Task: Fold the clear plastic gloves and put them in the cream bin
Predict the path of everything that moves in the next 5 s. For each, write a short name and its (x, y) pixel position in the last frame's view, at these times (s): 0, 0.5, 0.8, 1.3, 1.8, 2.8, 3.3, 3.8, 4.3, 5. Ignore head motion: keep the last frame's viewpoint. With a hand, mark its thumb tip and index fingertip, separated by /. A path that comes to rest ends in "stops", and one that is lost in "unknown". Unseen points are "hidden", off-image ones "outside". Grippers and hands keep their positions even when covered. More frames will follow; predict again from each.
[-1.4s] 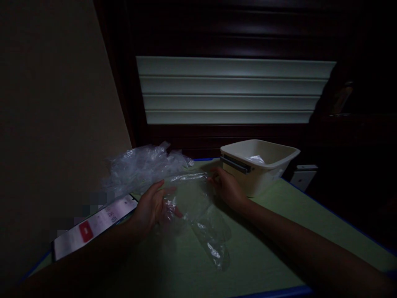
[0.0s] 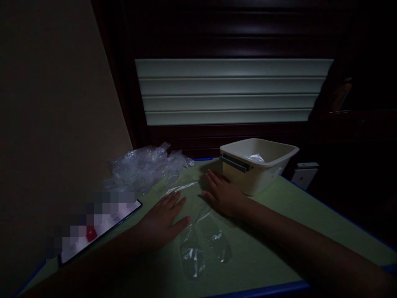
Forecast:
clear plastic glove: (194, 217) (190, 216) (193, 216) (191, 215) (194, 215) (188, 210) (189, 212) (194, 210) (188, 207) (189, 207)
right hand: (203, 194)/(204, 178) (191, 209)/(193, 190) (223, 211)/(220, 194) (193, 187)/(193, 174) (207, 194)/(210, 184) (190, 189)/(191, 182) (192, 209)/(196, 193) (222, 213)/(227, 194) (182, 233)/(188, 208) (192, 280)/(179, 245)

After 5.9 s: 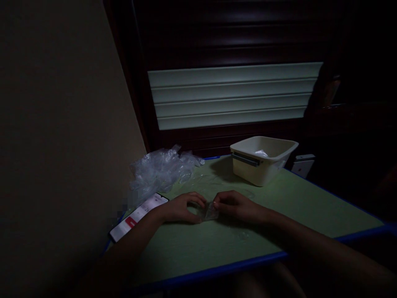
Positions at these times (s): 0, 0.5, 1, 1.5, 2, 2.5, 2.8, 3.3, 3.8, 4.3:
left hand: (199, 222)/(206, 212) (205, 216)/(203, 217) (204, 209)/(202, 213) (203, 208)/(207, 203) (205, 210)/(209, 215) (201, 206)/(207, 211) (201, 208)/(208, 214) (203, 210)/(209, 216) (212, 218)/(212, 215) (210, 212)/(210, 217)
right hand: (211, 204)/(215, 212) (217, 194)/(220, 200) (215, 198)/(217, 198) (219, 203)/(214, 200) (220, 207)/(210, 208) unknown

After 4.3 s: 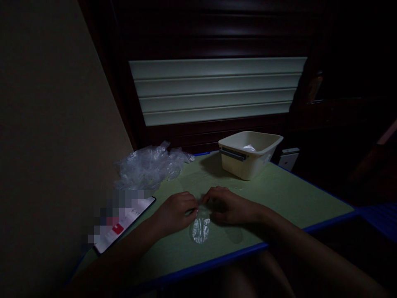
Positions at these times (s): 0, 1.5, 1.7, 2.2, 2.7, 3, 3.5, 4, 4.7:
clear plastic glove: (203, 203) (206, 202) (206, 203) (206, 204) (206, 203) (207, 203) (211, 203) stops
left hand: (197, 209)/(198, 214) (200, 210)/(199, 212) (202, 214)/(202, 216) (201, 212)/(198, 214) (203, 212)/(200, 217) (201, 208)/(200, 211) (206, 215)/(205, 218) (208, 220)/(210, 216) (209, 214)/(208, 221)
right hand: (216, 216)/(203, 205) (209, 202)/(208, 192) (209, 200)/(208, 199) (207, 202)/(200, 199) (212, 203)/(201, 203) (215, 200)/(203, 198) (219, 216)/(216, 215) (221, 224)/(221, 227) (223, 229)/(215, 211)

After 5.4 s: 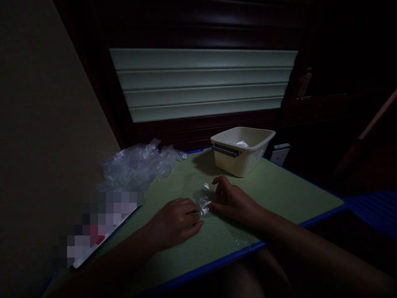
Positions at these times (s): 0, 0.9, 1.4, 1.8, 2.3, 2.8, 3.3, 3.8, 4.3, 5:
left hand: (202, 222)/(201, 223) (203, 222)/(198, 221) (203, 224)/(198, 223) (207, 228)/(208, 221) (208, 234)/(211, 227) (208, 230)/(214, 219) (208, 225)/(208, 226) (208, 228)/(207, 224) (206, 224)/(204, 227) (209, 228)/(205, 229)
right hand: (211, 205)/(212, 188) (210, 215)/(201, 213) (213, 205)/(204, 200) (221, 204)/(216, 202) (232, 235)/(225, 231) (227, 220)/(226, 226) (218, 222)/(221, 225) (221, 229)/(223, 232) (225, 230)/(219, 225) (219, 214)/(221, 219)

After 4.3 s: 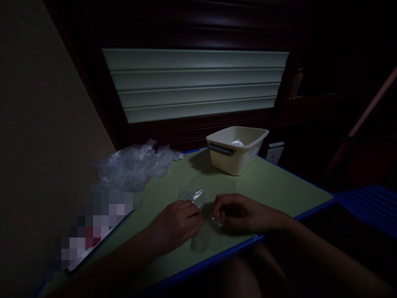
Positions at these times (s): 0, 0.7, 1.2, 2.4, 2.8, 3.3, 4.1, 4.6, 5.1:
clear plastic glove: (207, 205) (206, 202) (205, 200) (204, 199) (204, 199) (203, 200) (216, 200) (219, 201) (221, 201)
left hand: (203, 222)/(201, 225) (205, 226)/(201, 227) (205, 227)/(202, 227) (205, 227)/(202, 227) (199, 215)/(200, 217) (194, 208)/(194, 209) (225, 218)/(227, 221) (226, 222)/(228, 217) (222, 220)/(226, 218)
right hand: (221, 227)/(215, 222) (215, 212)/(217, 217) (214, 208)/(217, 208) (210, 216)/(203, 216) (209, 217)/(202, 218) (211, 212)/(202, 205) (247, 213)/(240, 211) (247, 212)/(247, 217) (245, 216)/(243, 219)

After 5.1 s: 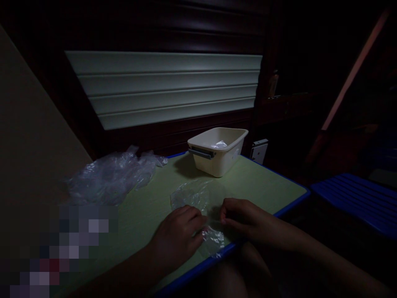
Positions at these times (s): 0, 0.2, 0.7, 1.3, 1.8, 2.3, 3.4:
clear plastic glove: (202, 208) (202, 208) (202, 204) (202, 202) (206, 202) (209, 202) (182, 230)
left hand: (204, 228)/(208, 225) (205, 228)/(207, 231) (201, 217)/(205, 217) (209, 230)/(213, 229) (208, 231)/(213, 228) (209, 233)/(215, 229) (168, 211)/(172, 213)
right hand: (225, 221)/(223, 225) (234, 230)/(219, 220) (217, 218)/(220, 223) (217, 219)/(214, 208) (231, 215)/(226, 216) (235, 250)/(220, 222) (193, 193)/(186, 193)

